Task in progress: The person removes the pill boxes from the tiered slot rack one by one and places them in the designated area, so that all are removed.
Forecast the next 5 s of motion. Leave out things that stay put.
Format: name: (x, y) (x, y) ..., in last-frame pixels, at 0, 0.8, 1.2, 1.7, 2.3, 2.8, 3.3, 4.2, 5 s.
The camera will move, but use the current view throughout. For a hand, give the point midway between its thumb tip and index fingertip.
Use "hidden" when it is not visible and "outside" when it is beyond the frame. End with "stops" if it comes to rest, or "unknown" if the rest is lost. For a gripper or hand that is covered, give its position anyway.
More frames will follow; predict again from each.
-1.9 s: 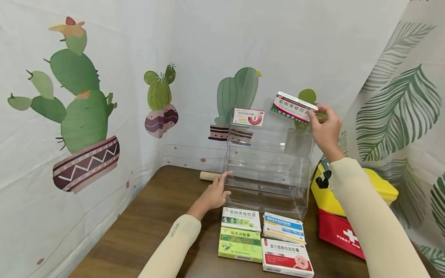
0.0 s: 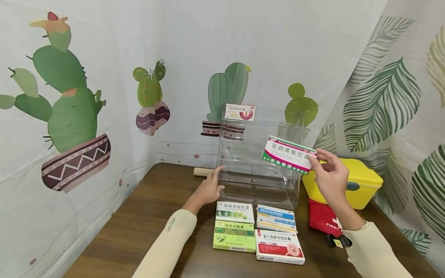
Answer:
white pill box with magenta and green bands: (288, 155) (303, 192) (311, 206) (322, 220) (326, 241) (328, 256) (325, 252) (318, 248) (302, 243)
right hand: (315, 153) (333, 188) (339, 201) (346, 215) (348, 234) (347, 247) (345, 247) (338, 244) (330, 218)

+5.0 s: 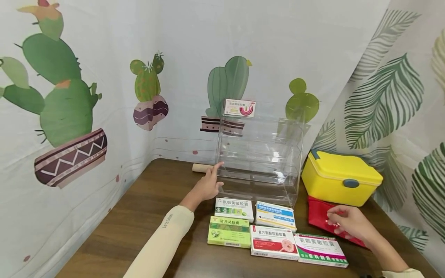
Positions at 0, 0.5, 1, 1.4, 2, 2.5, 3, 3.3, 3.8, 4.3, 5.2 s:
white pill box with pink-red swirl: (240, 108) (240, 108) (240, 108) (240, 108) (240, 108) (240, 108) (240, 108) (240, 108) (240, 109) (246, 105) (260, 94)
right hand: (329, 216) (312, 189) (298, 165) (290, 147) (277, 126) (267, 112) (258, 102) (256, 103) (255, 107) (260, 99) (281, 92)

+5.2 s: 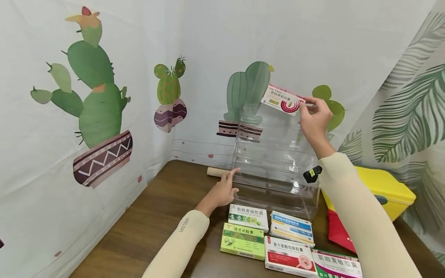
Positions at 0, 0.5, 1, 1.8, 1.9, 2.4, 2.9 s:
white pill box with pink-red swirl: (282, 100) (304, 129) (331, 173) (341, 233) (340, 235) (332, 239) (324, 238)
right hand: (304, 99) (331, 129) (359, 175) (363, 229) (362, 231) (349, 232) (340, 232)

